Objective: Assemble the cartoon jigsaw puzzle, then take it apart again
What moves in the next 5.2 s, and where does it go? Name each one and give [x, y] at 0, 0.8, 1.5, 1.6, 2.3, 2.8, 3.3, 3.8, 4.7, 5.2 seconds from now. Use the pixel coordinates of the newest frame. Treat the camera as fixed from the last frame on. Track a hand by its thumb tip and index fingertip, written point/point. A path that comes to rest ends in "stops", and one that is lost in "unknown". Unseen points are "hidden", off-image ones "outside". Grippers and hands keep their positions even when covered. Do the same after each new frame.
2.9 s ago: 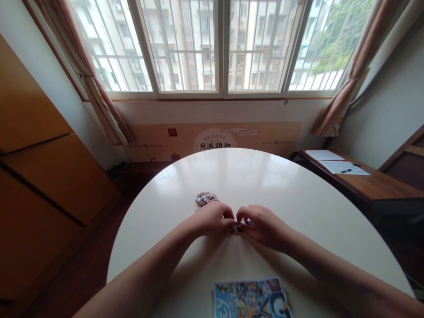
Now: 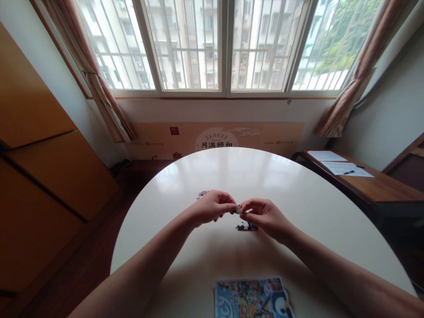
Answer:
small jigsaw piece: [238, 209] [220, 192] [195, 206] [197, 206] hidden hidden hidden hidden hidden hidden
small jigsaw piece: hidden hidden hidden hidden [239, 213] [196, 194] [195, 201] hidden hidden hidden
small jigsaw piece: hidden hidden hidden hidden hidden hidden hidden [239, 212] [194, 206] hidden
left hand: [238, 208]/[235, 212] [220, 194]/[219, 197] [192, 207]/[195, 205] [193, 206]/[195, 205] [238, 214]/[237, 216] [196, 194]/[194, 197] [193, 200]/[192, 202] [233, 210]/[232, 212] [193, 205]/[189, 208] [196, 192]/[192, 196]
right hand: [240, 217]/[241, 217] [242, 215]/[242, 217] [242, 215]/[243, 218] [242, 216]/[243, 218] [241, 214]/[243, 214] [242, 211]/[242, 213] [244, 212]/[244, 215] [243, 211]/[240, 211] [250, 223]/[244, 226] [251, 230]/[244, 231]

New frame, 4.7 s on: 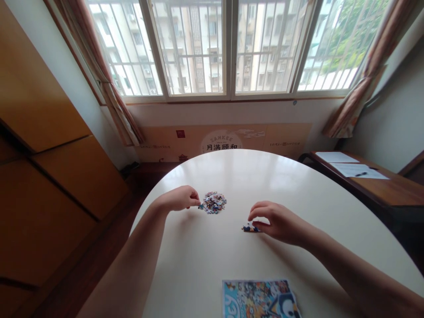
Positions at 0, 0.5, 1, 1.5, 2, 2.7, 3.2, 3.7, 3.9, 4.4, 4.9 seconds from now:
small jigsaw piece: hidden hidden hidden [242, 223] [208, 197] [205, 207] hidden hidden hidden hidden hidden
left hand: [200, 205]/[196, 208] [203, 193]/[199, 197] [239, 227]/[241, 224] [237, 225]/[241, 226] [208, 198]/[208, 199] [204, 207]/[204, 205] [211, 198]/[209, 199] [240, 226]/[242, 223] [239, 226]/[241, 223] [241, 225]/[243, 223] [236, 219]/[240, 220]
right hand: [257, 224]/[250, 226] [257, 231]/[251, 232] [255, 229]/[248, 231] [252, 229]/[246, 231] [253, 228]/[247, 232] [252, 230]/[243, 231] [254, 228]/[249, 230] [253, 227]/[248, 227] [252, 224]/[248, 221] [254, 225]/[249, 221] [254, 224]/[250, 224]

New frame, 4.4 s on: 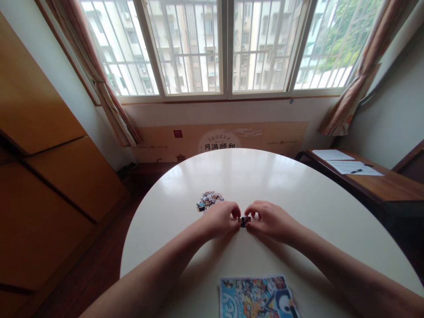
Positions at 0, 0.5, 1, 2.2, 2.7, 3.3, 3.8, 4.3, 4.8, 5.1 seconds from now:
small jigsaw piece: hidden [240, 218] [202, 204] hidden hidden hidden hidden hidden hidden hidden
small jigsaw piece: hidden hidden hidden [231, 202] [207, 204] hidden hidden hidden hidden hidden
left hand: [238, 224]/[240, 222] [234, 218]/[237, 219] [204, 203]/[202, 202] [230, 207]/[231, 202] [204, 208]/[211, 204] [219, 203]/[222, 203] [239, 228]/[242, 226] [239, 225]/[242, 227] [206, 202]/[208, 203] [209, 203]/[210, 202]
right hand: [251, 224]/[247, 220] [251, 223]/[248, 223] [251, 216]/[247, 218] [245, 209]/[245, 217] [249, 210]/[249, 217] [254, 224]/[246, 221] [253, 226]/[246, 227] [254, 225]/[248, 227] [252, 220]/[245, 222] [249, 222]/[241, 223]

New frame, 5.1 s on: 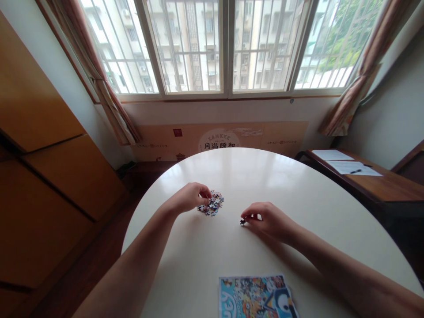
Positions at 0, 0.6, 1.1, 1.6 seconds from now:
pile of loose jigsaw pieces: [211, 204] [211, 204] [205, 204] [221, 200]
small dark jigsaw piece: [243, 222] [234, 222] hidden hidden
left hand: [209, 202]/[210, 201] [205, 179]/[206, 182] [204, 181]/[209, 184] [228, 204]/[229, 196]
right hand: [249, 221]/[241, 222] [239, 221]/[232, 220] [219, 205]/[213, 197] [243, 193]/[240, 190]

